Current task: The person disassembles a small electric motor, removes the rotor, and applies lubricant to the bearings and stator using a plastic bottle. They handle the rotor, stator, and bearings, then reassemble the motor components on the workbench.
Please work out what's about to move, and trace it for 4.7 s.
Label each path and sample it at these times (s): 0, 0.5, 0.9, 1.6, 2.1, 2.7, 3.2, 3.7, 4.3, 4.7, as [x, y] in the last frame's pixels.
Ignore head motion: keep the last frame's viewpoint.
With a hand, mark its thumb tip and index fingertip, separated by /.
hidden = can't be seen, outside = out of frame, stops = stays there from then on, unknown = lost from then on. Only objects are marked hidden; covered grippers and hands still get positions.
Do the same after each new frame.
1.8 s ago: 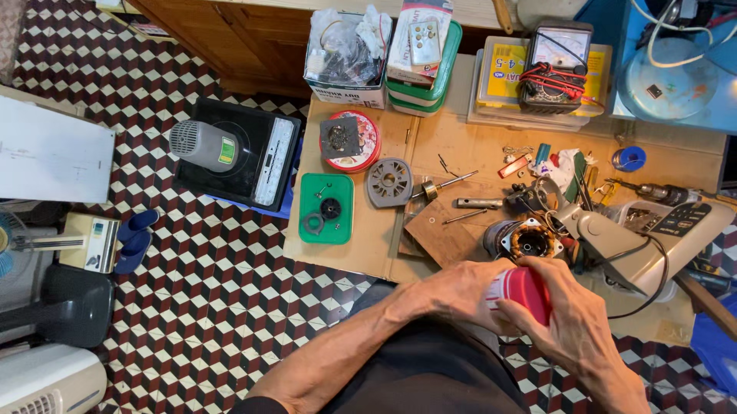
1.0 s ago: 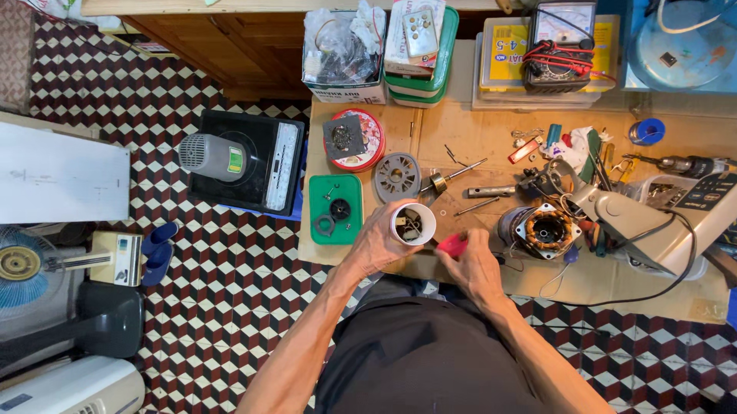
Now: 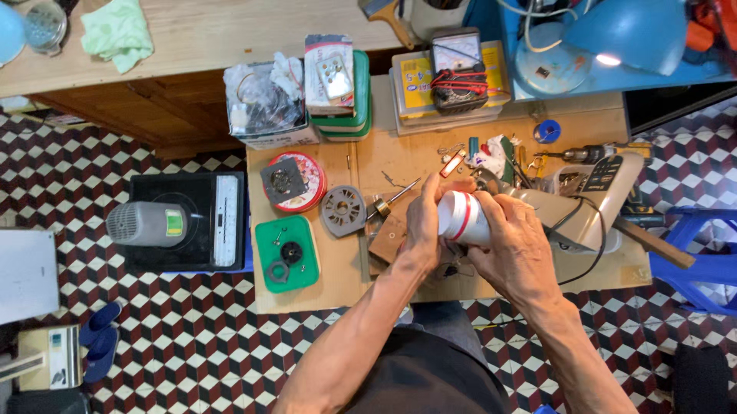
white plastic jar with red stripe: [463, 219] [494, 178] [497, 155] [498, 156] [493, 162] [460, 134] [408, 107] [409, 116] [410, 126] [410, 126]
handful of small bushings and washers: [446, 216] [478, 167] [484, 141] [482, 137] [474, 142] [421, 125] [365, 123] [404, 127] [426, 132] [426, 134]
left hand: [435, 177]/[470, 186] [471, 107]/[507, 116] [463, 81]/[500, 82] [470, 82]/[500, 86] [460, 87]/[489, 77] [413, 82]/[431, 68] [353, 79]/[368, 68] [388, 74]/[412, 68] [405, 78]/[433, 73] [406, 78]/[434, 74]
right hand: [476, 251]/[480, 195] [504, 170]/[511, 119] [499, 136]/[513, 88] [497, 133]/[516, 88] [483, 138]/[511, 101] [441, 104]/[471, 82] [391, 77]/[408, 47] [429, 74]/[430, 68] [433, 115]/[436, 110] [428, 115]/[434, 109]

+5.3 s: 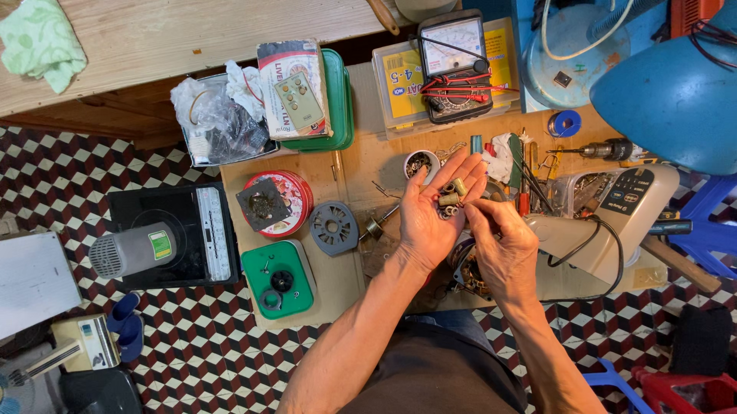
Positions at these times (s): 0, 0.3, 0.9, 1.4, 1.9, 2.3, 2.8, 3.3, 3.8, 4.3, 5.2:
handful of small bushings and washers: [450, 198] [454, 196] [452, 197] [440, 196] [393, 177] [412, 173] stops
small metal washer: hidden hidden hidden hidden hidden hidden hidden hidden [357, 294] [298, 318] hidden
left hand: [423, 165]/[465, 150] [423, 164]/[467, 150] [420, 165]/[463, 150] [414, 168]/[450, 155] [369, 145]/[396, 139] [386, 125]/[418, 125] [397, 136]/[426, 134] [420, 251]/[434, 246] [349, 302]/[361, 304] [293, 322]/[305, 316] [271, 345]/[281, 339]
right hand: [469, 212]/[473, 203] [455, 220]/[466, 206] [466, 215]/[466, 210] [475, 216]/[472, 216] [468, 221]/[460, 223] [491, 223]/[477, 224] [493, 225]/[485, 225] [436, 254]/[429, 250] [382, 331]/[373, 325] [367, 349]/[371, 339] [339, 287]/[346, 283]

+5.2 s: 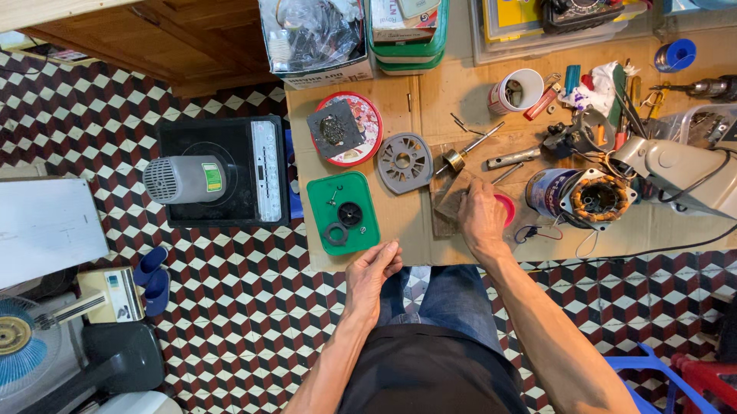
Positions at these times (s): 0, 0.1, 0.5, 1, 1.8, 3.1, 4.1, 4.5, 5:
motor rotor with steel shaft: [454, 161] [454, 161] [454, 161] [454, 161] [418, 186] [418, 204] [413, 217] [406, 214] [404, 219]
small metal washer: hidden hidden hidden [468, 218] hidden hidden [443, 269] [424, 261] hidden
left hand: [391, 247]/[396, 245] [391, 242]/[397, 239] [406, 231]/[411, 231] [462, 224]/[467, 215] [466, 192]/[456, 166] [453, 222]/[446, 218] [416, 271]/[411, 251] [398, 264]/[396, 246] [382, 271]/[386, 249]
right hand: [460, 192]/[470, 187] [460, 191]/[470, 185] [479, 194]/[480, 194] [476, 225]/[468, 224] [513, 248]/[508, 250] [485, 248]/[481, 247] [454, 279]/[450, 264] [437, 272]/[432, 258] [411, 271]/[410, 254]

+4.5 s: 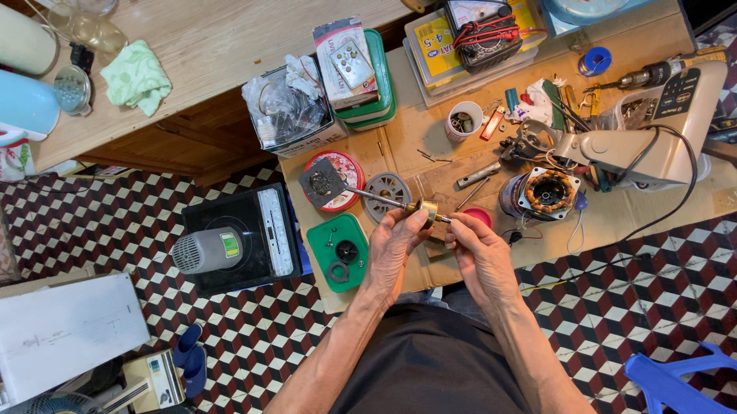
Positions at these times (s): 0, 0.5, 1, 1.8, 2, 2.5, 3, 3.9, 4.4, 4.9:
motor rotor with steel shaft: [426, 212] [416, 217] [401, 194] [407, 191] [405, 200] [406, 212] [410, 213] [401, 214] [395, 210] [416, 203]
small metal washer: [478, 172] [478, 172] [478, 172] hidden hidden hidden [443, 222] [437, 215] stops
left hand: [419, 215]/[416, 210] [404, 223]/[406, 213] [390, 192]/[393, 191] [398, 185]/[400, 187] [396, 195]/[398, 197] [397, 212]/[398, 211] [401, 214]/[401, 213] [394, 212]/[396, 212] [388, 207]/[391, 208] [407, 204]/[409, 201]
right hand: [462, 226]/[454, 216] [435, 230]/[431, 218] [457, 212]/[461, 201] [440, 203]/[443, 199] [438, 210]/[441, 206] [439, 227]/[437, 221] [444, 228]/[448, 217] [442, 226]/[445, 216] [442, 226]/[435, 212] [444, 210]/[440, 208]

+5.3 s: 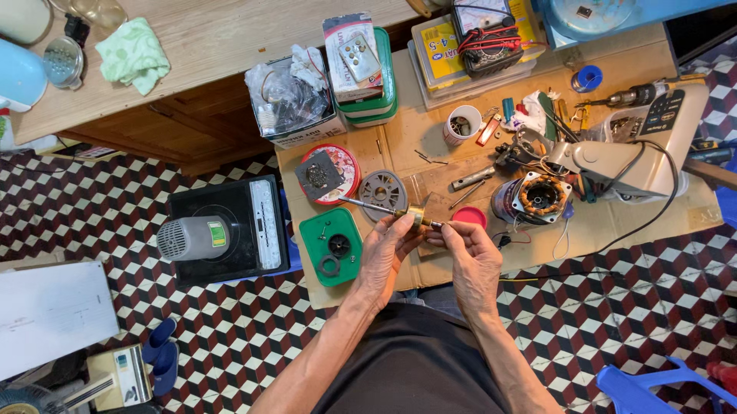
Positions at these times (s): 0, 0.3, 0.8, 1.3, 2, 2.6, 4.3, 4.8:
motor rotor with steel shaft: [415, 217] [420, 225] [436, 230] [442, 223] [382, 202] [455, 177] hidden [559, 40]
left hand: [405, 221]/[406, 216] [410, 230]/[415, 224] [425, 232]/[432, 225] [430, 227]/[436, 222] [376, 195]/[385, 198] [450, 175]/[450, 171] unknown
right hand: [449, 229]/[444, 224] [452, 241]/[449, 233] [465, 253]/[464, 235] [464, 244]/[465, 224] [524, 221]/[520, 203] outside outside outside

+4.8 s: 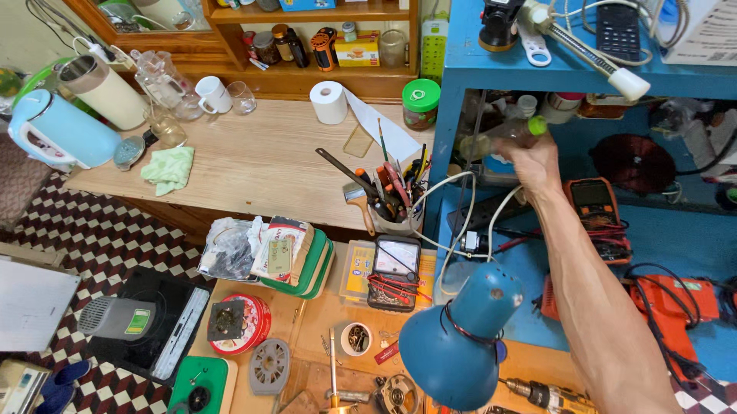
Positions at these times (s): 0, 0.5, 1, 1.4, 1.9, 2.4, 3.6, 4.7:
motor rotor with steel shaft: [337, 408] outside outside outside outside outside outside outside
clear oil bottle with green cap: [504, 137] [415, 371] outside outside outside outside outside outside
left hand: [347, 365]/[354, 364] outside outside outside outside outside outside outside
right hand: [495, 143]/[509, 127] outside outside outside outside outside outside outside

